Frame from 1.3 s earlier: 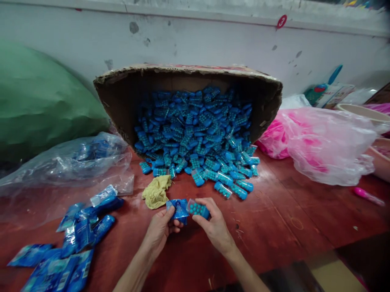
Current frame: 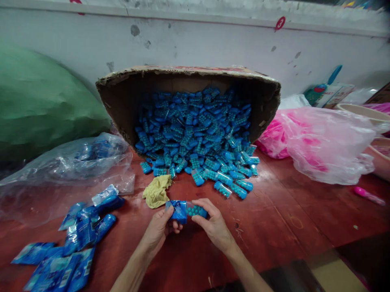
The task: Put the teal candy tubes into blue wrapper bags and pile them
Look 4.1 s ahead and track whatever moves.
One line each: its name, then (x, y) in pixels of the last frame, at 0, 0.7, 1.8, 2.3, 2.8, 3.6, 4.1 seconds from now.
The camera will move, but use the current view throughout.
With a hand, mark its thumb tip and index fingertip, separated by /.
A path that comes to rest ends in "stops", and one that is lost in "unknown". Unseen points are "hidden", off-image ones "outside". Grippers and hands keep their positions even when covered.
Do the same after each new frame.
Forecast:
teal candy tube: (196, 211) (192, 209) (190, 206) (187, 207) (188, 211) (189, 205) hidden
blue wrapper bag: (178, 211) (177, 205) (176, 201) (176, 201) (177, 204) (182, 203) (184, 212)
left hand: (175, 207)/(176, 222) (181, 204)/(180, 209) (185, 204)/(187, 206) (182, 201)/(184, 205) (184, 207)/(188, 202) (189, 206)/(191, 203) (185, 210)/(189, 205)
right hand: (194, 217)/(191, 204) (190, 212)/(189, 201) (190, 211)/(188, 201) (191, 214)/(187, 205) (191, 215)/(190, 205) (193, 211)/(193, 205) (189, 229)/(188, 199)

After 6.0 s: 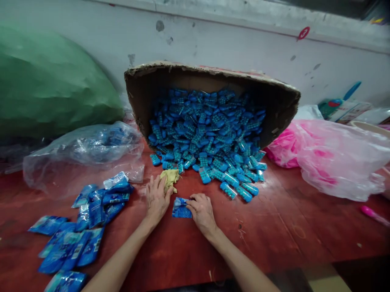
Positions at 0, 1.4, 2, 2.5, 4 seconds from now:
teal candy tube: (205, 176) (205, 176) (197, 184) (204, 191) (196, 206)
blue wrapper bag: (182, 207) (186, 198) (182, 202) (184, 207) (181, 206)
left hand: (172, 187)/(169, 177) (190, 196)/(189, 201) (177, 203)/(177, 208) (179, 204)/(180, 207) (173, 203)/(175, 206)
right hand: (188, 205)/(185, 204) (193, 190)/(195, 200) (202, 190)/(199, 184) (189, 199)/(190, 190) (195, 208)/(193, 201)

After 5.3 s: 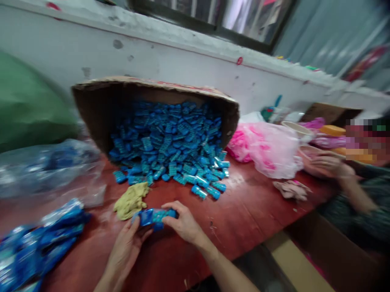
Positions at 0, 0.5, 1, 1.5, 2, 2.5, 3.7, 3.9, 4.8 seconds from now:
teal candy tube: (165, 215) (166, 216) (170, 215) (170, 218) (173, 214) (173, 214) (168, 221) (171, 220) (176, 213)
blue wrapper bag: (147, 218) (148, 219) (149, 219) (150, 220) stops
right hand: (163, 220)/(161, 209) (164, 222)/(164, 207) (169, 218)/(167, 207) (169, 222)/(166, 213) (173, 216)/(171, 207) (173, 216)/(172, 207) (170, 224)/(165, 216) (171, 224)/(167, 216) (176, 216)/(173, 207)

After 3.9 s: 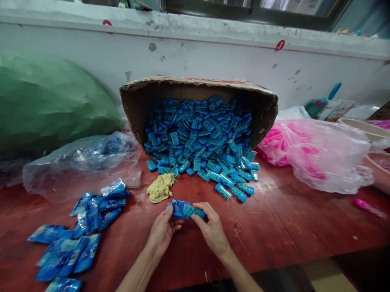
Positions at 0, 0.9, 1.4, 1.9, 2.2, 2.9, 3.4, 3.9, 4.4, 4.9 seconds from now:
teal candy tube: (194, 212) (199, 207) (202, 201) (202, 201) (202, 201) (186, 220) (187, 220) (188, 222) (186, 228) (188, 226)
blue wrapper bag: (179, 209) (177, 208) (178, 207) (174, 212) (174, 215) (172, 214) (172, 218) (171, 218) (170, 220) (174, 220)
left hand: (175, 206)/(176, 208) (174, 206)/(174, 208) (178, 211)/(179, 207) (171, 213)/(171, 220) (169, 214)/(172, 219) (165, 213)/(168, 216) (165, 213)/(170, 216) stops
right hand: (195, 216)/(191, 207) (199, 209)/(196, 200) (183, 211)/(182, 201) (179, 211)/(177, 206) (181, 206)/(176, 205) (185, 223)/(181, 211) (183, 227)/(180, 209) (182, 228)/(180, 211) (181, 238)/(177, 212) (184, 235)/(179, 213)

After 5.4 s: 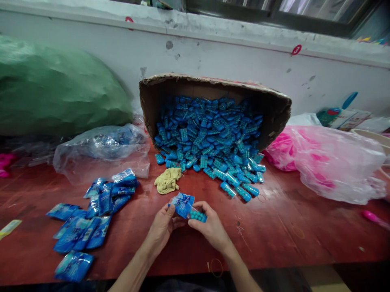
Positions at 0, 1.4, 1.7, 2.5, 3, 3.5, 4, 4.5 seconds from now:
teal candy tube: (197, 217) (210, 205) (210, 205) (210, 205) (210, 205) (200, 207) (204, 207) (208, 212)
blue wrapper bag: (182, 207) (180, 201) (185, 198) (185, 198) (178, 202) (182, 209) stops
left hand: (177, 204)/(181, 208) (171, 189)/(169, 183) (174, 179)/(175, 173) (185, 200)/(181, 195) (183, 202)/(182, 200) (180, 206)/(179, 209) (177, 206)/(177, 213) (176, 208)/(176, 214)
right hand: (191, 222)/(192, 209) (183, 198)/(179, 196) (190, 195)/(187, 190) (193, 197)/(190, 197) (183, 208)/(184, 205) (194, 205)/(195, 199) (202, 206)/(201, 204) (208, 210)/(203, 204)

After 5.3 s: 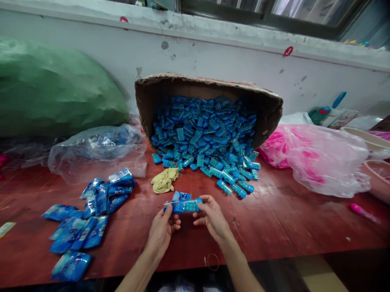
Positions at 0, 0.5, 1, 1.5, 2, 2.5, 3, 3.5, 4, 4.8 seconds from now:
teal candy tube: (192, 206) (186, 213) hidden hidden hidden hidden hidden hidden hidden hidden
blue wrapper bag: (175, 208) (178, 210) (184, 215) (184, 218) (185, 220) (185, 220) (184, 218) (186, 221) (185, 219) (180, 217)
left hand: (174, 204)/(173, 209) (177, 205)/(178, 208) (181, 211)/(185, 208) (183, 214)/(187, 210) (185, 216)/(189, 211) (187, 216)/(190, 213) (188, 218)/(190, 216) (188, 219)/(193, 217) (187, 217)/(194, 217) (181, 212)/(186, 212)
right hand: (198, 202)/(202, 199) (188, 218)/(190, 210) (187, 229)/(186, 204) (191, 225)/(187, 207) (190, 231)/(188, 207) (189, 231)/(188, 209) (191, 227)/(188, 209) (187, 234)/(188, 210) (188, 227)/(188, 211) (186, 225)/(185, 213)

